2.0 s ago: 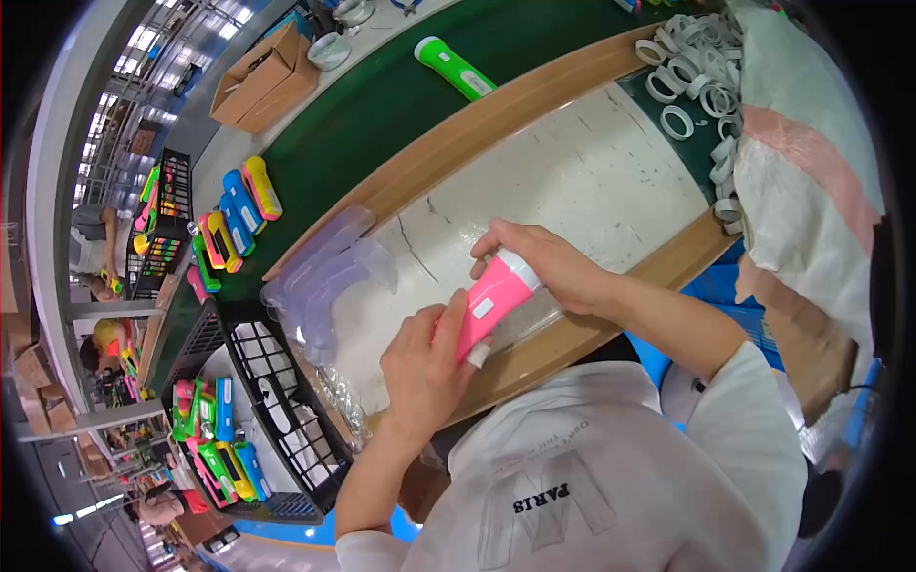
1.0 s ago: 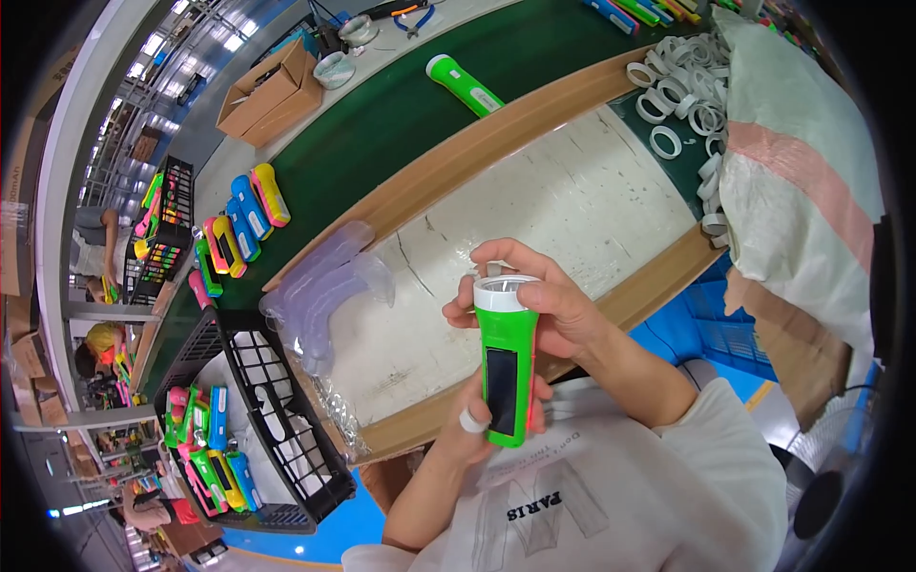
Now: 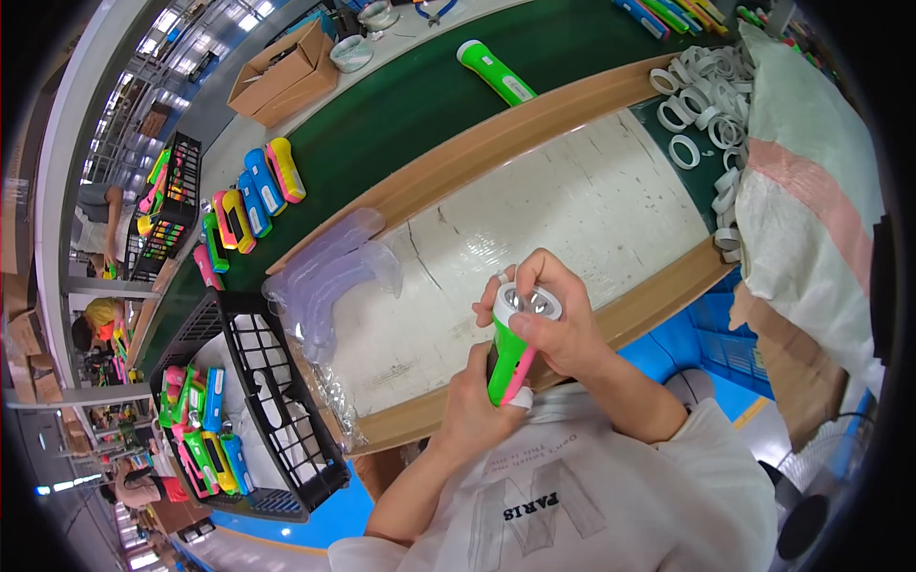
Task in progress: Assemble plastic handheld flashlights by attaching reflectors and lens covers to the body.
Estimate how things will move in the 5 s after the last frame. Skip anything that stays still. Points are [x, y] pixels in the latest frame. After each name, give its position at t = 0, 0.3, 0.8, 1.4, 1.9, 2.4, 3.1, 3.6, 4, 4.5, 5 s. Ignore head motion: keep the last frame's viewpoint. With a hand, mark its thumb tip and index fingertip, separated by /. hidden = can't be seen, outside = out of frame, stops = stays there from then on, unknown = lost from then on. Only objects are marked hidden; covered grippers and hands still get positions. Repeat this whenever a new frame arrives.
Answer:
pink and green flashlight: [515, 347] [457, 275] [539, 265] [526, 369] [450, 204] [447, 99] stops
black plastic crate of flashlights: [243, 405] [243, 405] [243, 405] [243, 405] [243, 405] [243, 405] [243, 405] [277, 422] [239, 441] [224, 453] [222, 446]
white plastic lens ring: [684, 152] [684, 152] [684, 152] [684, 152] [684, 152] [550, 191] [466, 277] [464, 269] stops
left hand: [527, 387]/[501, 350] [484, 304]/[461, 280] [531, 305]/[540, 275] [546, 418]/[547, 378] [479, 232]/[461, 219] [401, 273]/[403, 237] [254, 302]/[228, 279] [235, 507]/[251, 513] [238, 514]/[232, 508] [219, 526]/[211, 521] [212, 520]/[208, 518]
right hand: [511, 322]/[524, 295] [589, 177]/[605, 151] [569, 210]/[527, 190] [567, 321]/[545, 296] [607, 170]/[622, 139] [563, 223]/[574, 208] [483, 302]/[460, 249] [400, 399]/[362, 329] [288, 430]/[294, 416] [306, 432]/[301, 415] [297, 438]/[289, 429]

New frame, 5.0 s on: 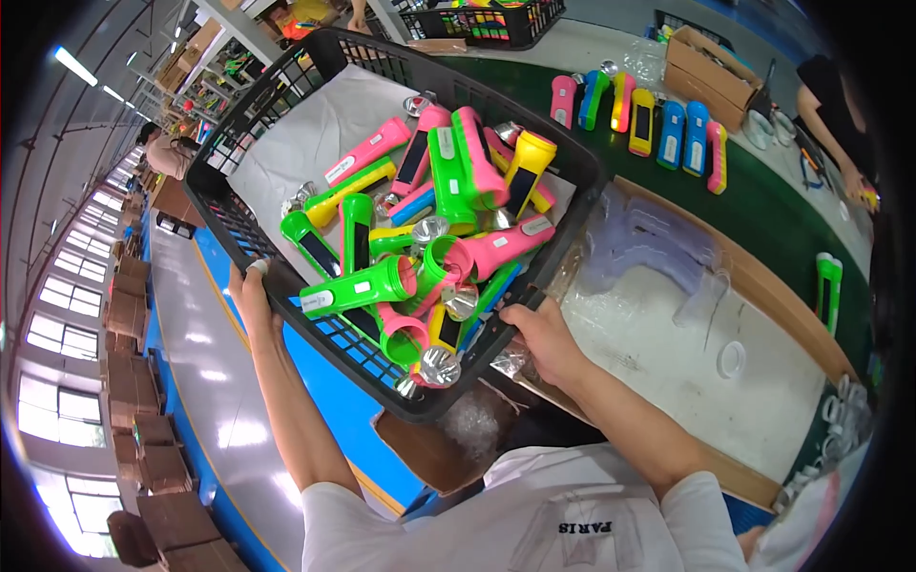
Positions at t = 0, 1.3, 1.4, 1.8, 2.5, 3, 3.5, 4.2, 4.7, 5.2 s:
black plastic crate of flashlights: [396, 222] [478, 224] stops
pink and green flashlight: hidden [596, 165] [649, 203] [722, 378] [781, 387] [775, 403] [759, 425] [747, 399] [766, 414] [755, 415]
white plastic lens ring: [731, 359] [737, 351] [739, 350] [764, 348] [757, 363] [750, 393] [766, 433] [760, 393] [782, 415] hidden
left hand: [260, 257]/[257, 250] [515, 185]/[498, 142] [570, 229]/[563, 175] [662, 405]/[683, 352] [729, 368]/[698, 383] [682, 419]/[729, 367] [678, 440]/[725, 404] [695, 407]/[740, 391] [712, 424]/[748, 402] [719, 425]/[749, 399]
right hand: [502, 312]/[499, 294] [722, 372]/[747, 338] [724, 369]/[751, 334] [742, 366]/[773, 328] [732, 388]/[767, 337] [727, 412]/[757, 364] [728, 455]/[762, 400] [765, 375]/[744, 375] [786, 400]/[768, 389] [785, 393]/[765, 387]

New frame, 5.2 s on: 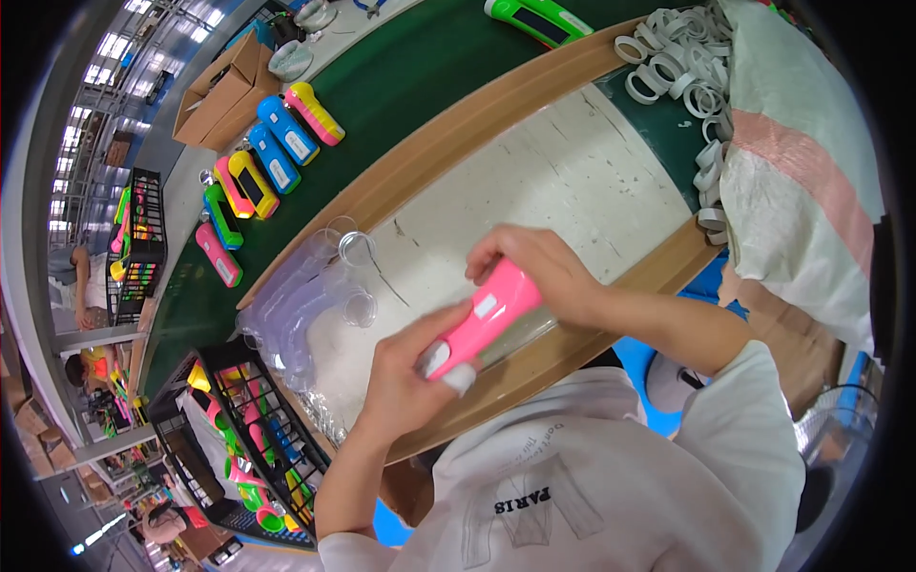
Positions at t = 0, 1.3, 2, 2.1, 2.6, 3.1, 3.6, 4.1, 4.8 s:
pink and green flashlight: [484, 315] [529, 325] [459, 207] [478, 236] [541, 367] [492, 224] [574, 15] stops
blue and yellow flashlight: [273, 159] [273, 159] [273, 159] [273, 159] [273, 159] [273, 159] [273, 159] [321, 152] [329, 165]
blue and green flashlight: [220, 217] [220, 217] [220, 217] [220, 217] [220, 217] [220, 217] [220, 217] [257, 178] [350, 169]
yellow and pink flashlight: [233, 187] [233, 187] [233, 187] [233, 187] [233, 187] [233, 187] [233, 187] [269, 165] [326, 143]
pink and green flashlight: [218, 255] [218, 255] [218, 255] [218, 255] [218, 255] [218, 255] [239, 237] [235, 180] [336, 93]
yellow flashlight with solar panel: [253, 184] [253, 184] [253, 184] [253, 184] [253, 184] [253, 184] [253, 184] [295, 164] [370, 137]
blue and green flashlight: [288, 130] [288, 130] [288, 130] [288, 130] [288, 130] [288, 130] [288, 130] [321, 119] [399, 40]
yellow and pink flashlight: [313, 113] [313, 113] [313, 113] [313, 113] [313, 113] [313, 113] [313, 113] [346, 99] [400, 118]
white plastic lens ring: hidden [543, 275] [473, 134] [489, 160] [552, 282] [504, 173] [537, 3] stops
left hand: [472, 359]/[469, 302] [544, 369]/[518, 327] [450, 207]/[467, 197] [462, 238]/[491, 226] [536, 423]/[569, 385] [516, 271]/[483, 231] [225, 209]/[207, 220] [220, 160]/[242, 163] [303, 49]/[344, 57]
right hand: [501, 233]/[479, 257] [544, 289]/[542, 251] [622, 152]/[628, 138] [594, 165]/[598, 134] [601, 286]/[560, 268] [551, 180]/[557, 148] [427, 107]/[437, 76] [309, 101]/[318, 96] [350, 82]/[369, 48]

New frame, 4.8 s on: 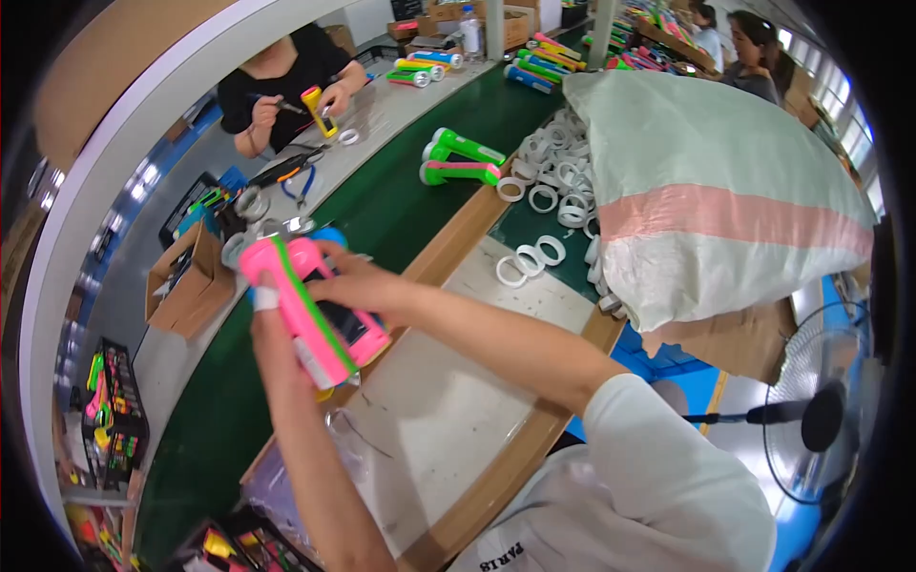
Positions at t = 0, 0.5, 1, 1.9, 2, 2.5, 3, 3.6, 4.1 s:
blue and yellow flashlight: [287, 353] [308, 371] [308, 371] [308, 371] [308, 371] [308, 371] [309, 363] [361, 440] [389, 438]
blue and green flashlight: [311, 356] [402, 345] [377, 375] stops
yellow and pink flashlight: [300, 327] [384, 305] stops
pink and green flashlight: [298, 310] [415, 370] [462, 467] stops
yellow flashlight with solar panel: [328, 319] [415, 290] stops
blue and green flashlight: [328, 243] [486, 301] [498, 288] stops
yellow and pink flashlight: [343, 312] [464, 326] [486, 323] stops
white plastic lens ring: [511, 270] [511, 270] [517, 269] [414, 396] [405, 404] [400, 417] [405, 399] [410, 386] [401, 396]
clear plastic lens: hidden hidden hidden hidden [350, 430] [397, 419] [403, 400] [410, 388] hidden
left hand: [263, 271]/[290, 267] [422, 340]/[374, 312] [340, 420]/[337, 398] [347, 452]/[351, 428] [353, 452]/[356, 427] [402, 427]/[373, 412] [310, 383]/[310, 337] [362, 475]/[336, 429] [367, 486]/[357, 446]
right hand: [302, 294]/[306, 254] [471, 279]/[472, 247] [521, 289]/[524, 275] [419, 377]/[420, 398] [414, 375]/[412, 403] [411, 379]/[399, 410] [415, 360]/[390, 394] [420, 356]/[387, 372] [415, 390]/[385, 397]

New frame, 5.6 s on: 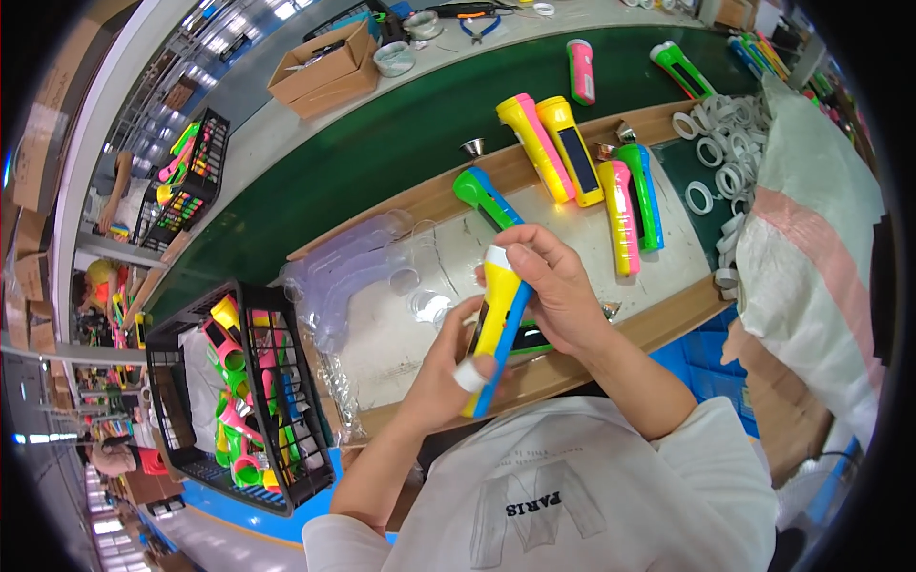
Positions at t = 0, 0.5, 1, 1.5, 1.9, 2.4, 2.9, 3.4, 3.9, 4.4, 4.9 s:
blue and yellow flashlight: [497, 329] [498, 338] [455, 121] stops
blue and green flashlight: [488, 200] [488, 200] [488, 200] [488, 200] [488, 200] [488, 200] [502, 211] [508, 317] [509, 310] [542, 370] [543, 378]
white plastic lens ring: [501, 257] [500, 270] [440, 94] stops
white plastic lens ring: hidden hidden [548, 294] [561, 274] [479, 324] [532, 307] [613, 270] [581, 274] [599, 267] [641, 322] [609, 385]
clear plastic lens: hidden hidden hidden [413, 261] [498, 311] [524, 314] [586, 279] [555, 276] hidden hidden hidden
left hand: [500, 353]/[492, 314] [515, 383]/[511, 342] [424, 247]/[432, 216] [402, 261]/[415, 245] [477, 308]/[488, 290] [501, 296]/[515, 278] [507, 267]/[499, 253] [441, 402]/[436, 378] [441, 374]/[444, 318] [461, 430]/[477, 379] [466, 435]/[486, 379]
right hand: [517, 253]/[498, 245] [498, 258]/[481, 246] [546, 279]/[558, 244] [571, 256]/[572, 252] [525, 276]/[507, 274] [542, 276]/[513, 270] [613, 242]/[582, 256] [576, 237]/[544, 243] [577, 240]/[538, 245] [569, 343]/[530, 313] [567, 402]/[530, 360]

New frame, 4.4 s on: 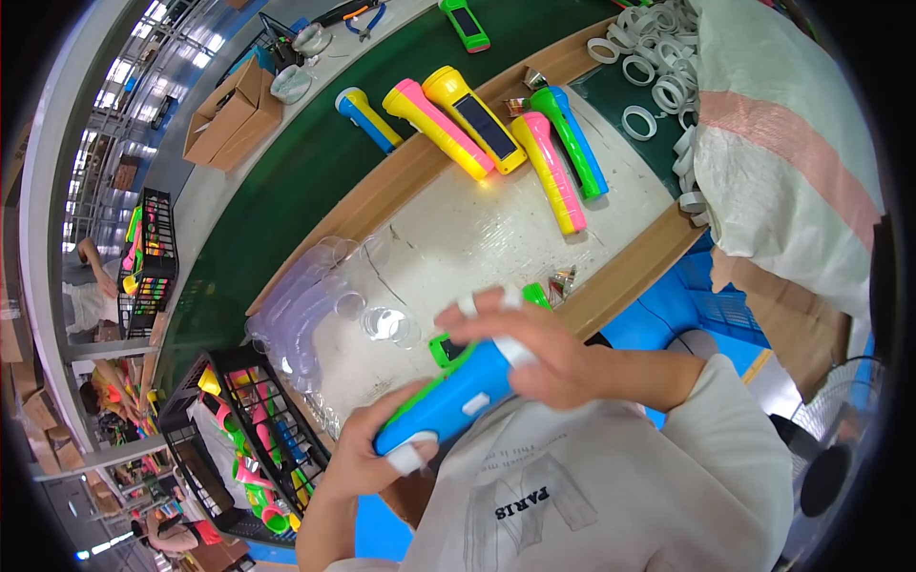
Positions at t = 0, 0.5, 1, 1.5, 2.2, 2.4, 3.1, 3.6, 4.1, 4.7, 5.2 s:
blue and green flashlight: [451, 398] [431, 421] [438, 355] [432, 360] [441, 413] [457, 443] [271, 217] [347, 68] stops
yellow and pink flashlight: [438, 129] [438, 129] [438, 129] [438, 129] [438, 129] [438, 129] [438, 129] [438, 129] [438, 129] [431, 130] [406, 272]
white plastic lens ring: [515, 347] [511, 415] [456, 289] [412, 288] [414, 350] [445, 370] [255, 173] [299, 86] stops
white plastic lens ring: [638, 123] [638, 123] [638, 123] [638, 123] [638, 123] [638, 123] [638, 123] [648, 112] [488, 267] [518, 237] [491, 224]
clear plastic lens: hidden hidden hidden hidden hidden hidden hidden [393, 303] [488, 267] [518, 237] [491, 224]
left hand: [426, 450]/[431, 395] [433, 454]/[434, 395] [441, 400]/[418, 352] [445, 391]/[453, 342] [509, 411]/[476, 359] [494, 473]/[519, 400] [310, 231]/[317, 228] [375, 304]/[388, 278] [391, 297]/[390, 283] [465, 142]/[432, 125] [387, 339]/[374, 267]
right hand: [495, 348]/[452, 321] [504, 415]/[453, 379] [468, 264]/[437, 267] [449, 256]/[417, 240] [431, 318]/[434, 301] [479, 342]/[468, 327] [552, 238]/[561, 220] [626, 143]/[632, 120] [494, 298]/[475, 229] [516, 276]/[510, 197] [485, 268]/[485, 168]

